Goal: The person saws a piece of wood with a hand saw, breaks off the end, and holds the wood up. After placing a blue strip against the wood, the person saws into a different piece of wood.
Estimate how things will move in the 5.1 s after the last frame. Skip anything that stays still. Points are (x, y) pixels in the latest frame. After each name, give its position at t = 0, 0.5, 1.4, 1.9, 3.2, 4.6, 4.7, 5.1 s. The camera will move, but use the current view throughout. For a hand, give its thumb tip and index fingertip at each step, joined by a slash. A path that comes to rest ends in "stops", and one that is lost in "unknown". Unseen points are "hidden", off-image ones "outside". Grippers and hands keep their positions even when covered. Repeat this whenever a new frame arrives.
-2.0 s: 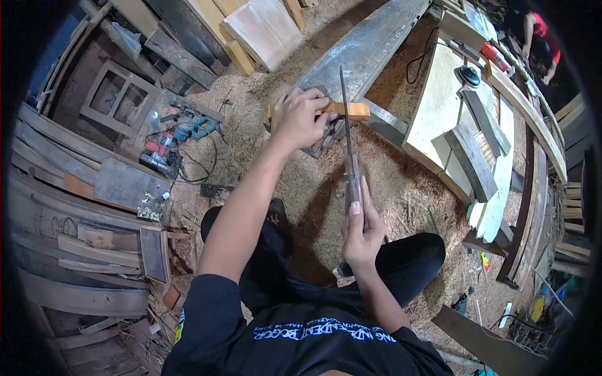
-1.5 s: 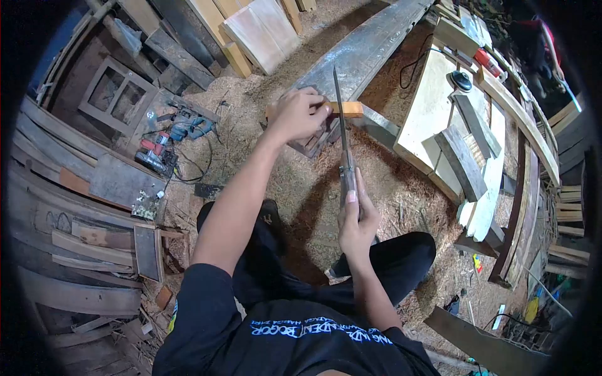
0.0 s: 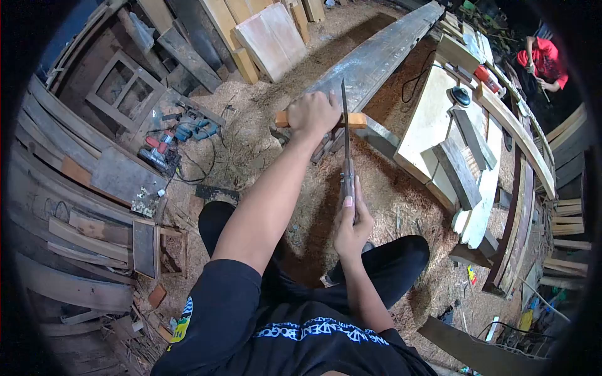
hand saw: (348, 162) (353, 174) (353, 172) (351, 156) (354, 186) (354, 184) (352, 157) (353, 173)
left hand: (332, 91)/(321, 104) (327, 91)/(321, 103) (334, 119)/(332, 108) stops
right hand: (347, 196)/(356, 176) (355, 208)/(363, 187) (356, 209)/(364, 189) (357, 192)/(362, 172) (360, 225)/(363, 203) (361, 225)/(365, 204) (360, 190)/(365, 169) (360, 209)/(364, 190)

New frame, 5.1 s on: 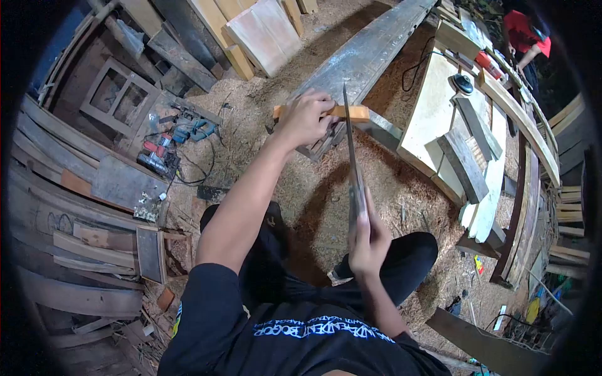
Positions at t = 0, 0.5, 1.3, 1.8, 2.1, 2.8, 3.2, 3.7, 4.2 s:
hand saw: (355, 171) (355, 176) (352, 150) (351, 151) (352, 146) (352, 154) (350, 131) (350, 136) (353, 181)
right hand: (364, 209)/(368, 188) (362, 219)/(363, 199) (356, 193)/(362, 173) (359, 192)/(363, 170) (360, 186)/(365, 165) (357, 197)/(363, 176) (356, 174)/(360, 155) (357, 175)/(363, 156) (356, 228)/(365, 205)

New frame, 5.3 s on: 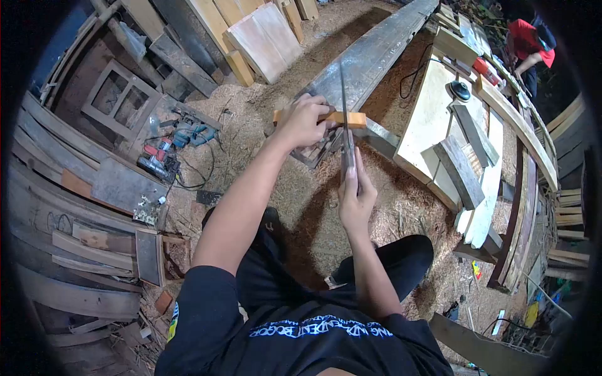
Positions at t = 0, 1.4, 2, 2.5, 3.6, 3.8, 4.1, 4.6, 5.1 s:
hand saw: (346, 133) (346, 148) (347, 155) (347, 159) (347, 149) (347, 186) (348, 142) stops
right hand: (350, 169)/(357, 148) (346, 191)/(355, 169) (352, 192)/(359, 172) (351, 200)/(358, 178) (346, 189)/(354, 170) (346, 225)/(356, 206) (348, 179)/(355, 161) stops

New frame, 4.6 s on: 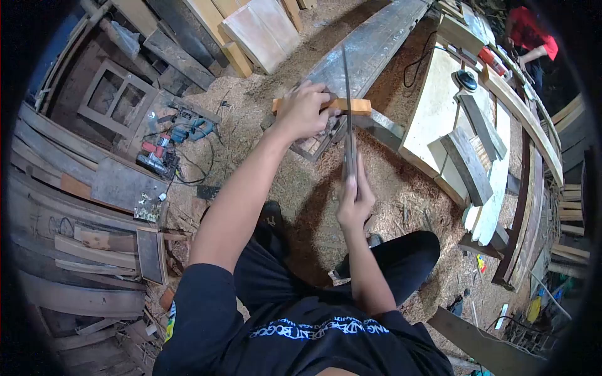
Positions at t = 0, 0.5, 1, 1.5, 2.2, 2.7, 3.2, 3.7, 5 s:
hand saw: (350, 132) (350, 130) (350, 128) (356, 164) (370, 221) (425, 113) (423, 118) (428, 128) (428, 128)
orange-brown wood strip: (322, 105) (321, 105) (323, 106) (323, 104) (320, 99) (317, 122) (322, 123) (342, 127) (326, 143)
left hand: (332, 107)/(329, 101) (335, 107)/(330, 102) (335, 110)/(332, 100) (337, 107)/(333, 96) (335, 100)/(331, 89) (332, 127)/(332, 109) (336, 131)/(337, 111) (347, 135)/(357, 120) (341, 121)/(333, 136)
right hand: (353, 175)/(360, 153) (351, 175)/(357, 155) (351, 169)/(359, 146) (365, 207)/(372, 183) (369, 275)/(376, 253) (427, 153)/(434, 134) (423, 146)/(432, 132) (407, 119)/(392, 115) (406, 111)/(387, 130)

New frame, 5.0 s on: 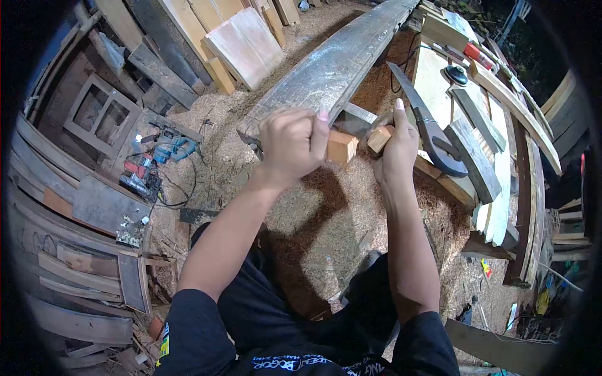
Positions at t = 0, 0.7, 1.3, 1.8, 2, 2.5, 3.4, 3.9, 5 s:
orange-brown wood strip: (310, 139) (308, 126) (312, 119) (312, 106) (315, 105) (318, 109) (320, 111) (313, 116) (291, 99)
small wood offcut: (379, 139) (358, 162) (355, 152) (355, 155) (352, 156) (349, 151) (355, 145) (322, 244) (322, 244)
left hand: (327, 110)/(319, 132) (322, 94)/(315, 115) (343, 133)/(334, 105) (326, 115)/(335, 87) (330, 113)/(333, 87) (334, 116)/(341, 93) (335, 121)/(340, 92) (329, 124)/(338, 94) (256, 103)/(253, 88)
right hand: (401, 99)/(382, 123) (353, 130)/(351, 129) (359, 119)/(352, 122) (359, 119)/(355, 105) (355, 122)/(353, 103) (355, 121)/(353, 107) (365, 115)/(364, 109) (350, 115)/(352, 104) (333, 105)/(339, 91)

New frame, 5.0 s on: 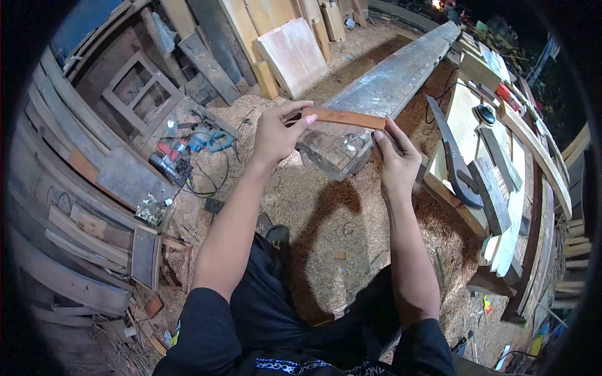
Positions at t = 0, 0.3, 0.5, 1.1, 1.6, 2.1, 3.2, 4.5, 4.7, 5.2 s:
orange-brown wood strip: (344, 118) (318, 119) (284, 127) (194, 154) (155, 180) (117, 222) (112, 322) (168, 366) (173, 362) (180, 368)
left hand: (314, 115)/(312, 100) (283, 121)/(281, 109) (249, 137)/(247, 127) (167, 169)/(165, 156) (135, 196)/(133, 188) (112, 242)/(104, 237) (117, 341)/(111, 337) (176, 375)/(174, 375) (179, 373)/(176, 372) outside
right hand: (380, 130)/(385, 118) (358, 124)/(361, 113) (326, 121)/(328, 110) (228, 145)/(233, 125) (176, 167)/(177, 149) (129, 203)/(125, 190) (111, 306)/(105, 297) (164, 356)/(160, 357) (168, 351)/(165, 353) (177, 359)/(173, 362)

